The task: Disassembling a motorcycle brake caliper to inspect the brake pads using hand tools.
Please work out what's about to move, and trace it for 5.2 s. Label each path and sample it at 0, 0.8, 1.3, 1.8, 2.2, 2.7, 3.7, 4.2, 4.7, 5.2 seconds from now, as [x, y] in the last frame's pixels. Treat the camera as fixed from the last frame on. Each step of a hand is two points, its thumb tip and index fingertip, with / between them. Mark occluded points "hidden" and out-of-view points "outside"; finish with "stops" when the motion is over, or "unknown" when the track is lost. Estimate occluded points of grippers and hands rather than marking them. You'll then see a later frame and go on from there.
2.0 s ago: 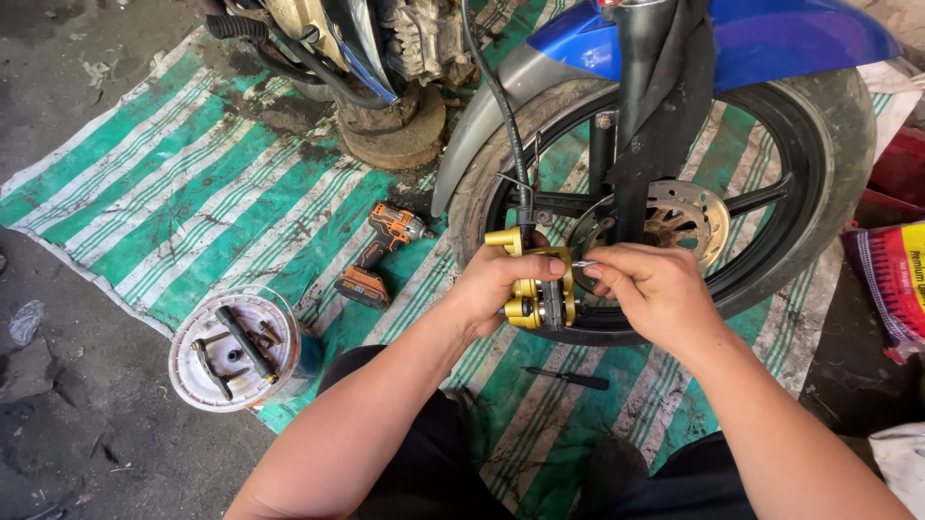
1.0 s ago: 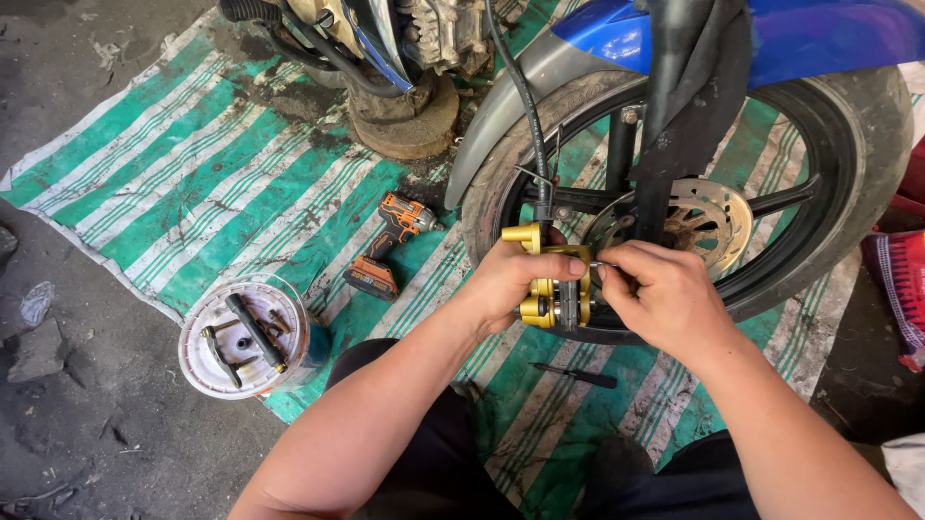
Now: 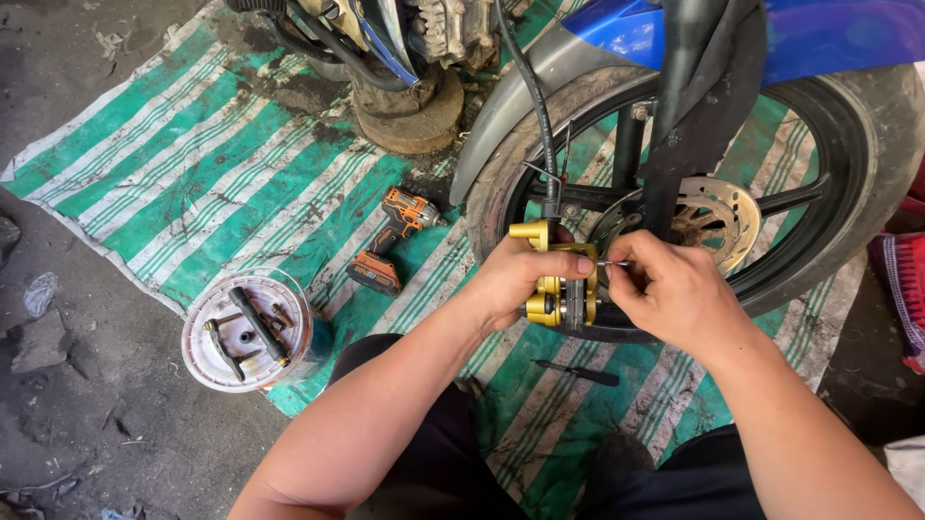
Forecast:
silver hex key: [613, 263] [645, 268] [646, 276] [676, 249] [652, 251] [653, 265] [664, 280] [662, 288] [674, 285] [667, 291]
left hand: [596, 274]/[573, 246] [578, 277]/[575, 261] [574, 273]/[573, 254] [566, 265]/[571, 241] [571, 262]/[565, 238] [558, 269]/[565, 244] [567, 258]/[570, 238] [565, 260]/[576, 244] [564, 260]/[578, 245] [570, 264]/[577, 244]
right hand: [615, 264]/[615, 257] [653, 279]/[649, 266] [656, 284]/[654, 273] [744, 246]/[746, 229] [727, 237]/[726, 225] [712, 280]/[710, 270] [717, 271]/[713, 254] [718, 294]/[708, 276] [741, 304]/[716, 269] [732, 293]/[719, 277]

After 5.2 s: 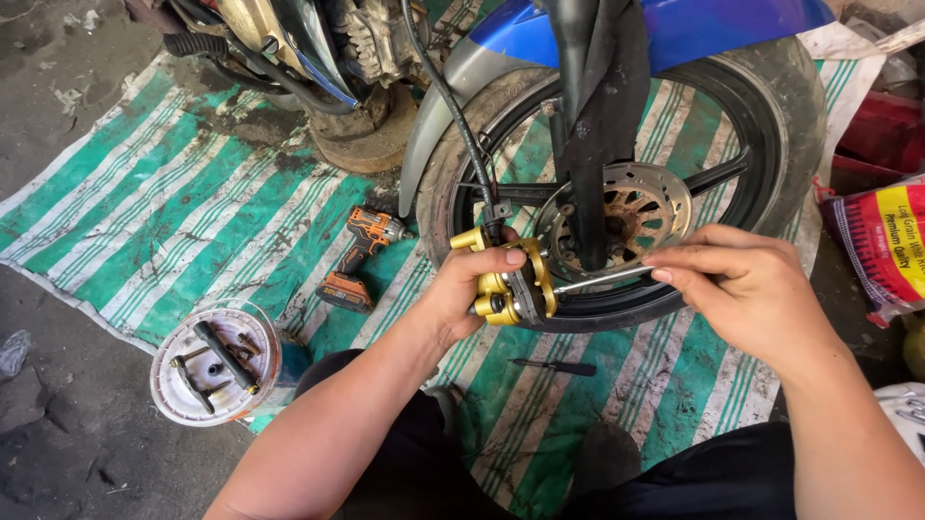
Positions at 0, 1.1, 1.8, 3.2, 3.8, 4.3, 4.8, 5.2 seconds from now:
gold brake caliper: [509, 279] [509, 280] [506, 280] [490, 286] [492, 284] [495, 290] stops
silver hex key: [607, 277] [612, 282] [606, 275] [582, 279] [587, 272] [587, 282] stops
left hand: [515, 262]/[523, 242] [516, 265]/[526, 246] [511, 262]/[517, 243] [500, 272]/[509, 259] [503, 270]/[494, 253] [507, 274]/[499, 258] stops
right hand: [666, 272]/[652, 258] [674, 285]/[664, 269] [666, 267]/[653, 256] [641, 272]/[631, 258] [656, 259]/[635, 246] [643, 250]/[615, 230] [653, 250]/[626, 274] [639, 263]/[627, 250]

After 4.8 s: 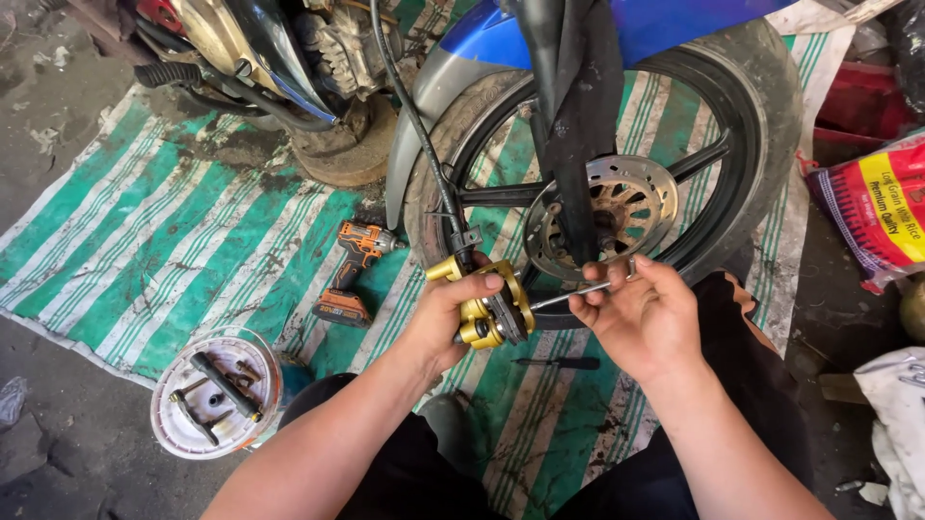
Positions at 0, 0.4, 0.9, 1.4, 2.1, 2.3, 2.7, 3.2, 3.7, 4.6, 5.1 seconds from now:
gold brake caliper: [487, 302] [490, 303] [489, 299] [489, 300] [491, 301] [490, 302] [490, 302] [491, 303] [492, 300] [498, 303] [504, 312]
silver hex key: [581, 292] [584, 288] [581, 284] [578, 287] [578, 291] [581, 292] [581, 285] [592, 294] [502, 416] stops
pair of dark brake pads: [506, 313] [509, 316] [508, 312] [509, 311] [511, 314] [510, 314] [510, 313] [513, 314] [513, 312] [518, 318] [530, 323]
left hand: [500, 285]/[489, 266] [502, 286]/[492, 268] [501, 283]/[490, 267] [504, 282]/[491, 267] [509, 285]/[495, 268] [509, 287]/[494, 269] [508, 284]/[494, 267] [509, 280]/[495, 264] [507, 282]/[494, 267] [525, 294]/[505, 273] [537, 326]/[510, 266]
right hand: [646, 252]/[620, 279] [633, 267]/[619, 254] [650, 266]/[622, 243] [648, 251]/[613, 243] [617, 271]/[612, 252] [624, 275]/[618, 271] [644, 271]/[626, 246] [666, 253]/[639, 259] [593, 273]/[580, 291] [551, 313]/[542, 316] [554, 317]/[551, 320]

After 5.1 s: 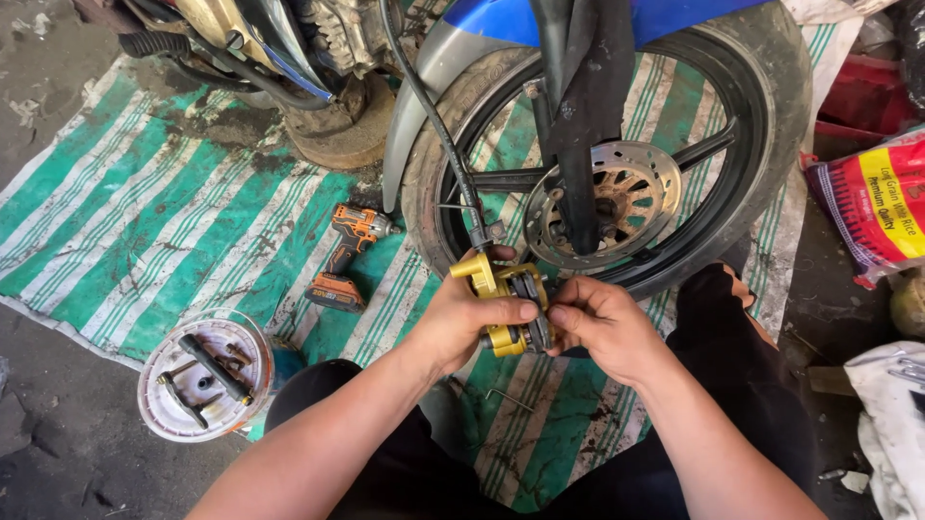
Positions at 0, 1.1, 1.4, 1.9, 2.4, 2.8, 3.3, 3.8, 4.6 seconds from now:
gold brake caliper: [506, 303] [487, 360] [486, 359] [489, 358] [485, 361] [486, 359] [470, 337] [472, 340] [462, 338]
silver pad retaining pin: hidden [522, 351] [523, 348] [527, 349] [530, 352] [541, 348] [526, 321] [519, 339] [573, 304]
silver pad retaining pin: hidden [529, 385] [529, 385] [529, 385] [529, 385] [529, 385] [529, 385] [513, 359] [556, 325]
pair of dark brake pads: [532, 315] [498, 374] [496, 373] [500, 372] [494, 375] [495, 373] [485, 349] [487, 354] [477, 353]
left hand: [540, 318]/[512, 256] [530, 395]/[506, 313] [520, 394]/[500, 312] [520, 392]/[501, 313] [515, 392]/[501, 315] [517, 388]/[500, 312] [497, 349]/[476, 293] [508, 356]/[480, 296] [495, 345]/[469, 293]
right hand: [555, 309]/[552, 311] [527, 346]/[534, 363] [529, 347]/[534, 366] [531, 349]/[539, 370] [543, 344]/[550, 373] [561, 336]/[561, 362] [545, 335]/[532, 334] [527, 351]/[522, 355] [579, 312]/[582, 346]

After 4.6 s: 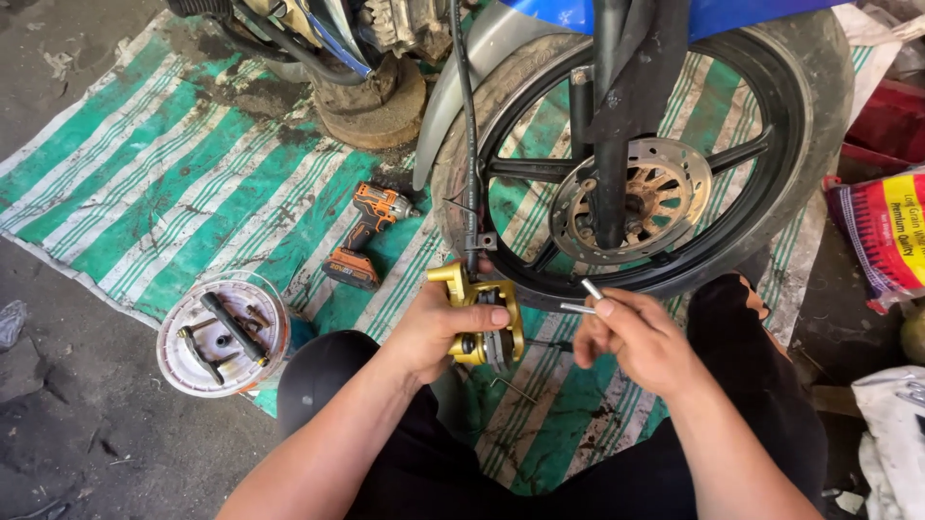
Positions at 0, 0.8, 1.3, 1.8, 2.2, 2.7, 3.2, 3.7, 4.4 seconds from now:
gold brake caliper: [481, 315] [503, 309] [529, 314] [517, 310] [514, 311] [512, 311] [500, 313] stops
silver pad retaining pin: [593, 290] [563, 314] [585, 315] [608, 316] [614, 310] [619, 306] [608, 314] [609, 319] [618, 317]
silver pad retaining pin: [578, 308] [547, 316] [571, 317] [595, 319] [600, 311] [604, 309] [596, 325] [595, 334] [601, 333]
pair of dark brake pads: [496, 331] [523, 342] [558, 348] [596, 350] [601, 346] [606, 348] [599, 365] [599, 376] [606, 374]
left hand: [515, 323]/[491, 272] [538, 325]/[500, 268] [547, 329]/[524, 272] [501, 288]/[514, 261] [496, 281]/[514, 260] [493, 284]/[513, 262] [470, 283]/[512, 256] [470, 285]/[515, 253] [477, 295]/[520, 254]
right hand: [598, 298]/[599, 332] [561, 322]/[544, 332] [579, 327]/[554, 325] [616, 331]/[597, 329] [620, 323]/[599, 321] [627, 317]/[613, 330] [619, 327]/[611, 352] [620, 335]/[615, 364] [628, 336]/[622, 363]

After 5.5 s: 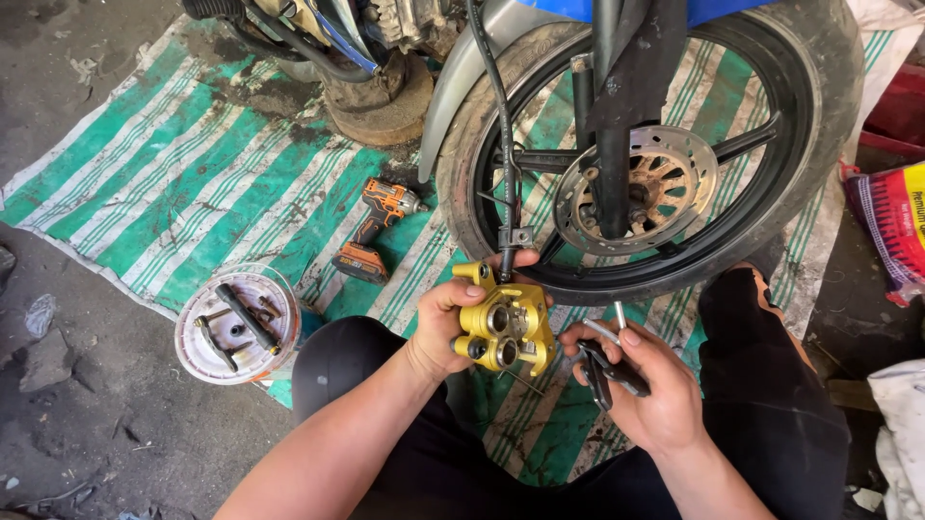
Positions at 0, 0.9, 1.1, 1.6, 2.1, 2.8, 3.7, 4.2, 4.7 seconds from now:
gold brake caliper: [506, 322] [508, 322] [518, 319] [519, 289] [523, 264] [562, 260] [526, 260] stops
silver pad retaining pin: [620, 315] [622, 316] [625, 317] [634, 311] [651, 301] [652, 292] [616, 306] [656, 330] [642, 323]
silver pad retaining pin: [601, 331] [601, 331] [602, 331] [620, 322] [635, 311] [637, 300] [588, 308] [612, 328] [601, 325]
pair of dark brake pads: [608, 373] [610, 374] [612, 374] [628, 365] [642, 357] [640, 343] [579, 332] [551, 324] [540, 322]
left hand: [472, 294]/[533, 256] [489, 298]/[532, 259] [509, 304]/[528, 267] [524, 294]/[510, 274] [537, 267]/[511, 248] [593, 272]/[569, 238] [586, 351]/[572, 287] [523, 309]/[564, 275] [515, 316]/[550, 272]
right hand: [631, 333]/[624, 362] [633, 333]/[625, 364] [636, 336]/[627, 365] [645, 324]/[639, 351] [661, 311]/[655, 341] [662, 299]/[654, 329] [618, 327]/[594, 324] [635, 343]/[608, 338] [627, 339]/[600, 331]

